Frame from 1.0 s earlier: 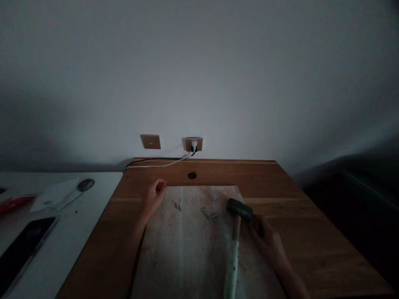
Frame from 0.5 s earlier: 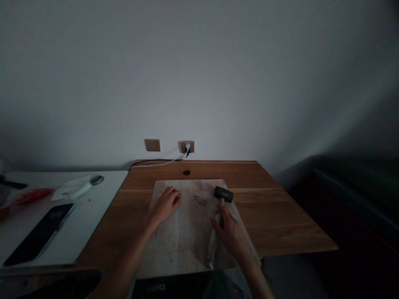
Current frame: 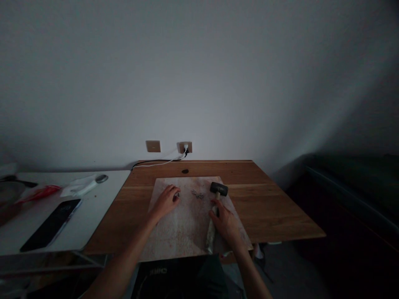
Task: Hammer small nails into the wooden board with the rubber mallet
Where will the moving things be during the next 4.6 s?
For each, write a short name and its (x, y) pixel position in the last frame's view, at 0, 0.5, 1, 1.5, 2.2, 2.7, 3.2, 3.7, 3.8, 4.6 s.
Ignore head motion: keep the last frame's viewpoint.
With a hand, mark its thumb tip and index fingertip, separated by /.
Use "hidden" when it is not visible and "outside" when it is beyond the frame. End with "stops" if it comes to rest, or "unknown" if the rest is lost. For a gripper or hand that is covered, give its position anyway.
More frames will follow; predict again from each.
rubber mallet with black head and wooden handle: (216, 205) (215, 205) (217, 205) (219, 203) (221, 204) (220, 204) (220, 203) (234, 199) (232, 198) (227, 199)
small metal nail: hidden hidden hidden hidden hidden hidden (197, 185) (211, 177) (211, 179) (211, 181)
left hand: (175, 198)/(181, 195) (174, 196)/(181, 191) (174, 193)/(175, 193) (174, 191)/(173, 192) (173, 188)/(176, 185) (183, 194)/(188, 194) (194, 187)/(200, 185) (208, 180)/(211, 179) (210, 182)/(211, 181) (208, 184)/(211, 183)
right hand: (213, 210)/(211, 202) (211, 206)/(212, 203) (214, 208)/(212, 203) (218, 211)/(214, 204) (220, 210)/(215, 201) (220, 210)/(214, 203) (220, 210)/(216, 201) (228, 206)/(233, 192) (226, 205)/(232, 191) (222, 207)/(225, 195)

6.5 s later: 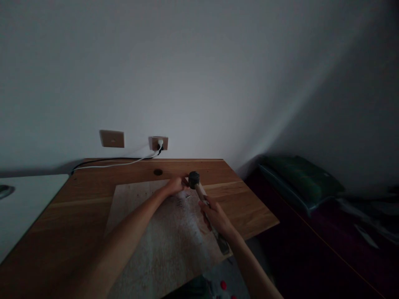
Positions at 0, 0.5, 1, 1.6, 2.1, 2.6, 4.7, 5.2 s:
rubber mallet with black head and wooden handle: (200, 194) (203, 194) (204, 193) (199, 195) (200, 194) (200, 194) (206, 200) (204, 198)
left hand: (188, 189)/(192, 182) (189, 189)/(193, 180) (190, 189)/(192, 182) (187, 189)/(192, 182) (188, 188)/(192, 182) (188, 188)/(192, 182) (180, 186)/(184, 186) (181, 189)/(183, 189)

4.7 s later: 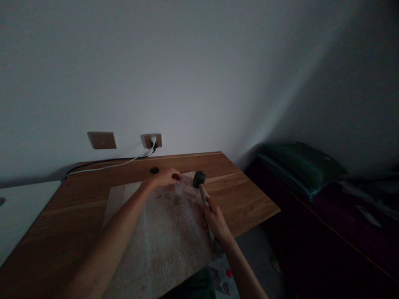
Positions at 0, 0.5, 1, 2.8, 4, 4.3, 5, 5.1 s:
rubber mallet with black head and wooden handle: (203, 195) (201, 193) (198, 191) hidden hidden (194, 203) (182, 194) (182, 194)
left hand: (177, 183)/(180, 183) (178, 186)/(180, 186) (177, 186)/(181, 181) (171, 189)/(173, 189) (170, 186)/(171, 186) (169, 188)/(171, 187) (171, 189)/(175, 177) (171, 188)/(175, 176)

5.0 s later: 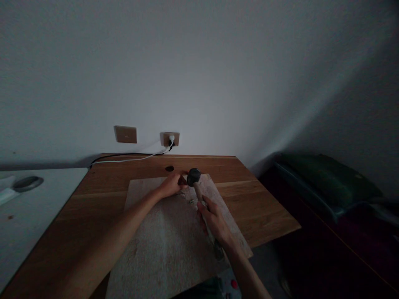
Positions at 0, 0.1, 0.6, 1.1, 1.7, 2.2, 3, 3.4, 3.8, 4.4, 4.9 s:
rubber mallet with black head and wooden handle: (199, 194) (199, 194) (202, 198) (204, 204) (204, 204) (204, 204) (193, 193) (194, 194) (205, 201) (207, 203) (207, 204)
left hand: (186, 187)/(190, 176) (186, 187)/(190, 175) (185, 187)/(186, 182) (179, 194)/(182, 195) (179, 185)/(180, 185) (176, 186)/(177, 186) (179, 187)/(180, 178) (180, 186)/(181, 178) (179, 187)/(180, 178) (172, 189)/(176, 190) (173, 185)/(171, 184)
right hand: (196, 202)/(197, 206) (196, 202)/(197, 206) (200, 207)/(201, 213) (202, 213)/(201, 215) (202, 211)/(203, 220) (202, 212)/(203, 219) (191, 203)/(190, 207) (192, 203)/(191, 207) (203, 212)/(200, 214) (206, 214)/(202, 212) (205, 214)/(204, 217)

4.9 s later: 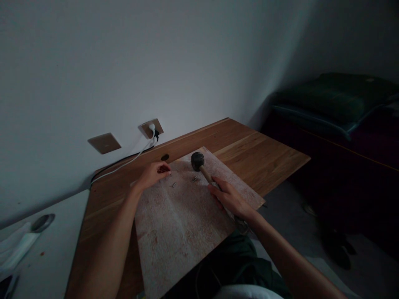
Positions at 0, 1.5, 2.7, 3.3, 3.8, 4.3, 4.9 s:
rubber mallet with black head and wooden handle: (208, 177) (179, 177) (191, 187) (191, 187) (191, 187) (184, 185) (176, 184)
left hand: (171, 173)/(169, 172) (171, 175)/(169, 169) (159, 180)/(163, 180) (160, 180)/(164, 181) (163, 178)/(168, 177) (165, 178)/(166, 173) (165, 179)/(165, 171)
right hand: (208, 187)/(208, 190) (183, 189)/(187, 192) (191, 198)/(192, 200) (192, 198)/(192, 200) (192, 198)/(192, 200) (185, 196)/(186, 199) (179, 195)/(181, 199)

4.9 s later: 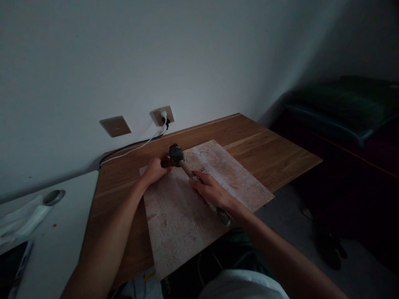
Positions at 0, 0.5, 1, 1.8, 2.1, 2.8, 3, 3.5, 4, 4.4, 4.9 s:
rubber mallet with black head and wooden handle: (188, 171) (211, 169) (216, 169) (212, 171) (212, 171) (212, 171) (212, 171) (212, 172) (212, 172) (210, 172) (178, 172)
small metal nail: hidden hidden hidden hidden hidden (170, 163) (170, 163) (172, 164) (167, 165) (168, 165) (164, 170)
left hand: (174, 166)/(174, 159) (190, 170)/(194, 167) (194, 174)/(200, 175) (166, 168)/(172, 170) (165, 169)/(170, 171) (165, 168)/(172, 166) (165, 168)/(172, 166) (168, 168)/(174, 166) (167, 169)/(169, 162) (168, 171)/(169, 161) (166, 170)/(165, 163)
right hand: (190, 182)/(192, 185) (209, 179)/(210, 181) (214, 178)/(216, 183) (211, 180)/(212, 182) (211, 181)/(212, 183) (212, 181)/(210, 181) (212, 181)/(210, 180) (212, 181)/(211, 181) (211, 181)/(211, 183) (209, 180)/(211, 184) (178, 182)/(183, 186)

